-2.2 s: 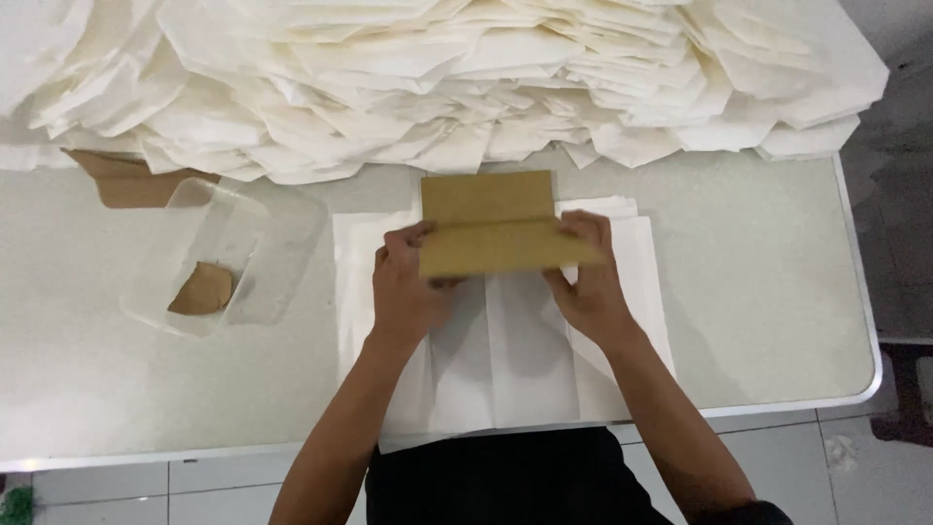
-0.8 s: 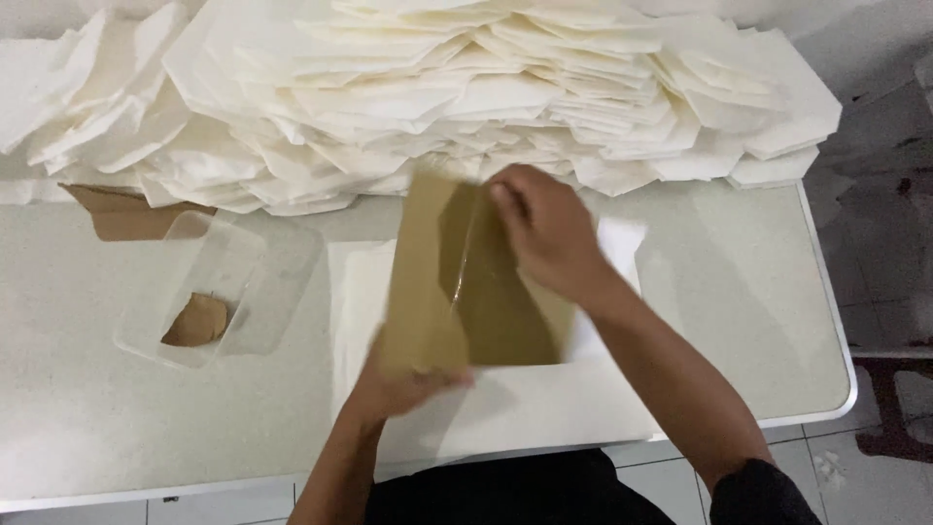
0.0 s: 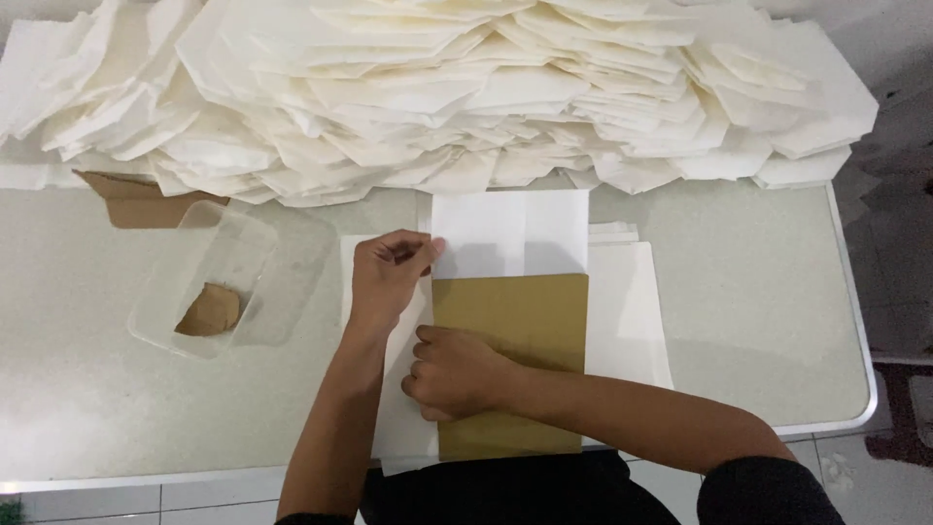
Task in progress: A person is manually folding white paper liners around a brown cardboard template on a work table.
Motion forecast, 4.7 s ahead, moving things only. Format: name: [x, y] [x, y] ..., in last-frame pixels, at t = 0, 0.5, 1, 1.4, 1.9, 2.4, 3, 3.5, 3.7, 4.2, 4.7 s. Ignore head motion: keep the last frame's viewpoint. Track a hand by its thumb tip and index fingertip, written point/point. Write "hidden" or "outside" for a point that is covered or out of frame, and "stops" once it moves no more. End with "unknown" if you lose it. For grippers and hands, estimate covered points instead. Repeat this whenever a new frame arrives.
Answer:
brown cardboard template: [513, 357] [516, 350] [518, 340] [526, 340] [536, 298] [537, 328] [538, 349] [533, 327] stops
folded white paper liner: [510, 235] [499, 243] [500, 237] [503, 252] [483, 223] [500, 239] [501, 255] [499, 263] [500, 266] [510, 270] [523, 275]
left hand: [444, 243]/[440, 245] [410, 227]/[414, 237] [441, 289]/[443, 292] [482, 298]/[476, 293] [457, 279]/[407, 253] [474, 285]/[450, 245] [463, 284]/[473, 267] [475, 291]/[479, 285] [485, 300]/[501, 294] [484, 318]/[498, 291] [506, 276]/[508, 264]
right hand: [421, 397]/[439, 388] [422, 398]/[438, 400] [503, 301]/[523, 290] [562, 263]/[552, 270] [563, 246]/[572, 225] [543, 260]/[545, 240] [549, 278]/[539, 268] [540, 281]/[518, 283] [532, 289]/[517, 286] [514, 325]/[505, 319] [504, 340]/[503, 340]

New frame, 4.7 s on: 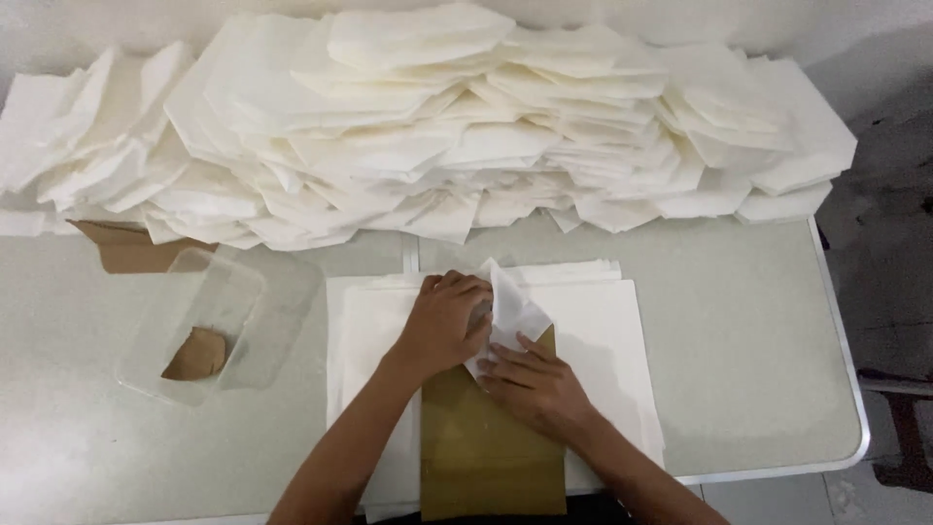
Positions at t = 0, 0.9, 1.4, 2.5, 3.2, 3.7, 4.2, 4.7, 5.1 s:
folded white paper liner: [504, 318] [486, 300] [485, 296] [497, 291] [495, 301] [497, 306] [492, 304] [482, 302] [480, 298]
left hand: [488, 318]/[491, 305] [476, 240]/[464, 243] [460, 305]/[464, 293] [482, 306]/[489, 274] [501, 327]/[492, 263] [524, 349]/[490, 264] [524, 323]/[485, 248] [448, 276]/[451, 265] [450, 257]/[439, 254]
right hand: [486, 384]/[484, 386] [480, 387]/[475, 374] [467, 370]/[465, 357] [469, 365]/[470, 366] [518, 295]/[511, 290] [494, 247]/[483, 239] [483, 236]/[470, 231] [476, 243]/[473, 230] [498, 235]/[493, 239]

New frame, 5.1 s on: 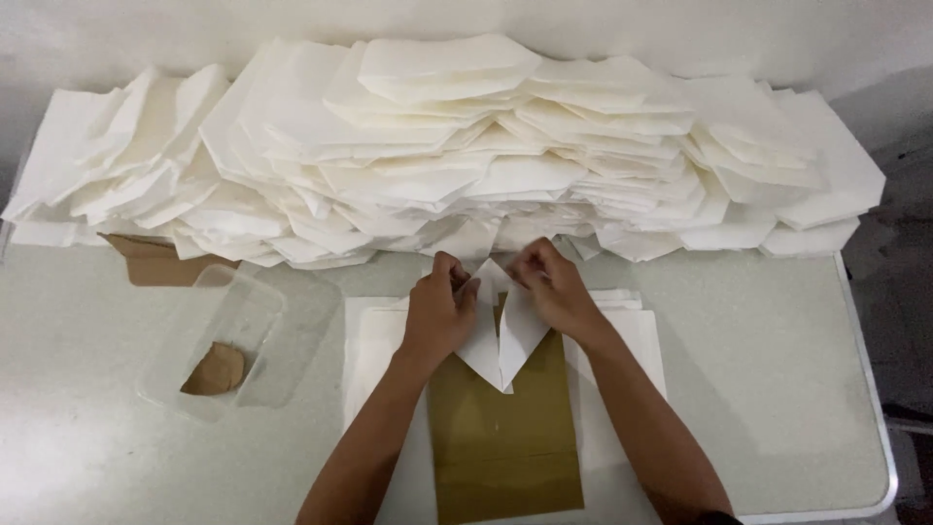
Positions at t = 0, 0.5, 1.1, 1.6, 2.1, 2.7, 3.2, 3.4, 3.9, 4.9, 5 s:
folded white paper liner: [501, 324] [505, 335] [507, 348] [504, 359] [504, 355] [505, 338] [502, 341] [503, 342] [508, 317] [520, 325] [522, 325]
left hand: [473, 282]/[463, 278] [475, 302]/[488, 289] [483, 312]/[489, 306] [487, 339]/[492, 340] [483, 387]/[482, 374] [485, 348]/[480, 346] [479, 363]/[490, 344] [485, 372]/[493, 353] [482, 324]/[491, 326] [512, 312]/[494, 310] [517, 314]/[502, 311]
right hand: [522, 262]/[516, 265] [524, 303]/[519, 296] [525, 307]/[517, 309] [513, 348]/[512, 348] [530, 397]/[519, 365] [523, 339]/[520, 345] [515, 340]/[520, 346] [516, 343]/[509, 345] [525, 325]/[517, 309] [537, 316]/[527, 294] [540, 311]/[533, 284]

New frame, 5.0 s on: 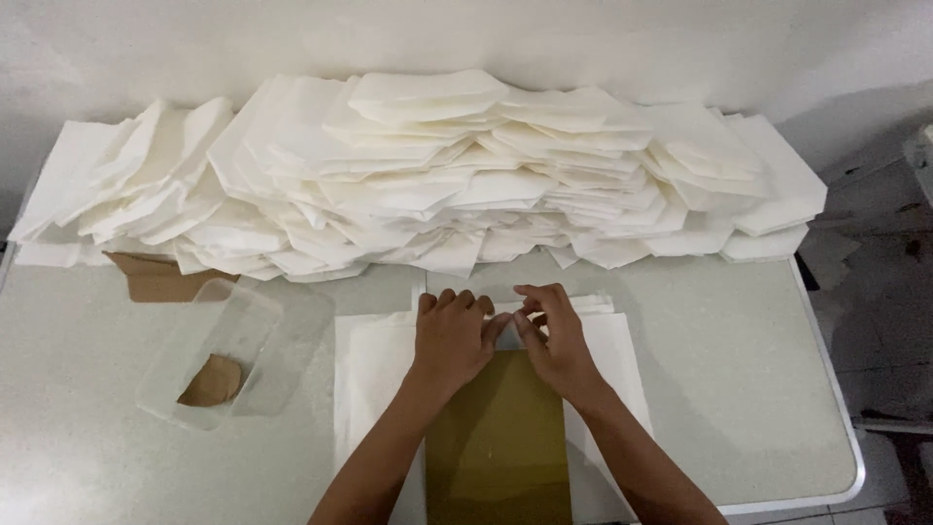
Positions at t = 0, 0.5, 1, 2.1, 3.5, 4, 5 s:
brown cardboard template: [496, 430] [483, 360] [491, 358] [509, 401] [509, 401] [509, 401] [518, 411]
folded white paper liner: [506, 328] [426, 283] [423, 317] [491, 419] [513, 99] [513, 125] hidden
left hand: [500, 318]/[487, 317] [397, 284]/[408, 309] [407, 304]/[416, 330] [493, 343]/[491, 361] [438, 145]/[419, 90] [418, 157]/[403, 141] [491, 386]/[481, 346]
right hand: [521, 313]/[514, 289] [575, 315]/[565, 318] [578, 294]/[557, 305] [524, 333]/[520, 319] [616, 94]/[602, 95] [575, 158]/[585, 109] [559, 417]/[565, 352]

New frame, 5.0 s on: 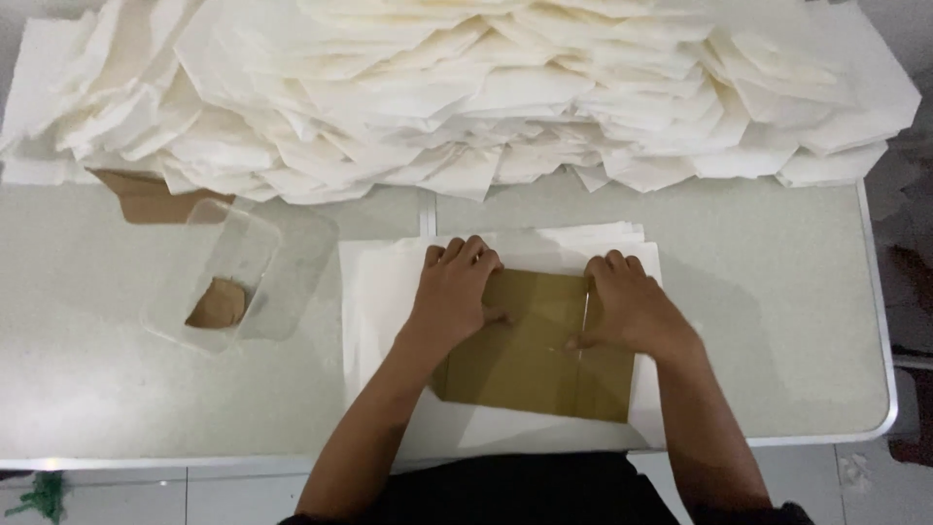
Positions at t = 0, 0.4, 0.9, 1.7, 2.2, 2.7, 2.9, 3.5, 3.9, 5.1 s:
brown cardboard template: [532, 343] [539, 331] [500, 324] [534, 299] [511, 308] [506, 291] [506, 289] [506, 280] [504, 274] [505, 259]
white paper sheet: [503, 426] [503, 426] [503, 426] [562, 386] [571, 376] [584, 363] [587, 366] [593, 365] [591, 358] [476, 371]
left hand: [503, 316]/[494, 274] [496, 307]/[486, 265] [437, 265]/[438, 252] [440, 300]/[409, 252] [423, 263]/[408, 251] [414, 249]/[408, 255] [416, 248]/[407, 252] [417, 244]/[406, 247] [395, 273]/[372, 259] [482, 292]/[472, 260]
right hand: [575, 348]/[585, 282] [560, 271]/[583, 266] [472, 362]/[480, 269] [658, 252]/[641, 235] [605, 215]/[592, 201] [554, 195]/[542, 189] [550, 186]/[536, 178] [533, 160]/[520, 151] [534, 165]/[518, 131] [528, 152]/[545, 134]

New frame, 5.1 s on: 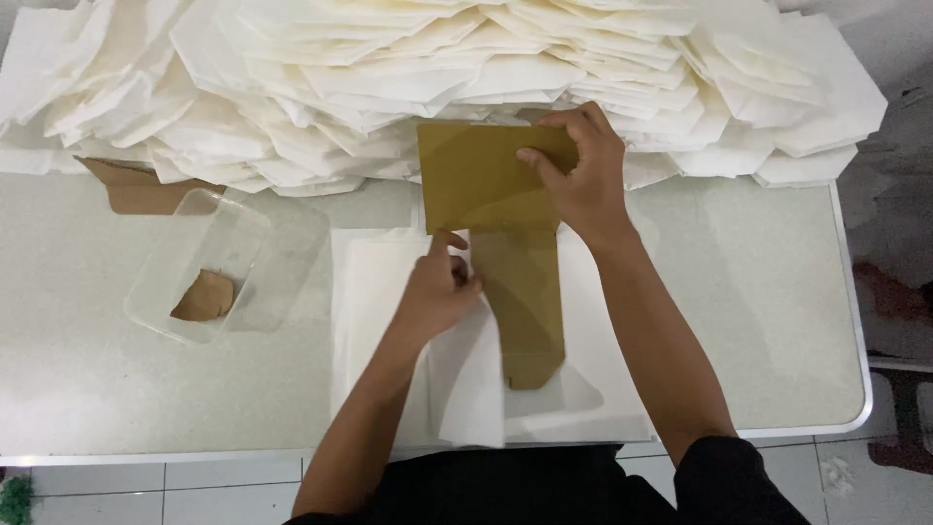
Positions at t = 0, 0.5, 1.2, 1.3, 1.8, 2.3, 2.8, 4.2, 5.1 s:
white paper sheet: [469, 357] [481, 365] [490, 362] [489, 364] [488, 362] [491, 364] [488, 346] [487, 331] [489, 332]
left hand: [475, 284]/[465, 253] [493, 303]/[503, 277] [501, 305]/[506, 273] [501, 304]/[506, 274] [502, 304]/[506, 274] [501, 305]/[507, 278] [469, 287]/[482, 257] [444, 262]/[453, 223] [444, 260]/[447, 226]
right hand: [522, 144]/[538, 127] [520, 143]/[537, 125] [577, 262]/[585, 239] [577, 263]/[587, 238] [607, 246]/[610, 225] [571, 244]/[582, 216] [611, 235]/[619, 215] [624, 240]/[634, 206] [620, 244]/[634, 215]

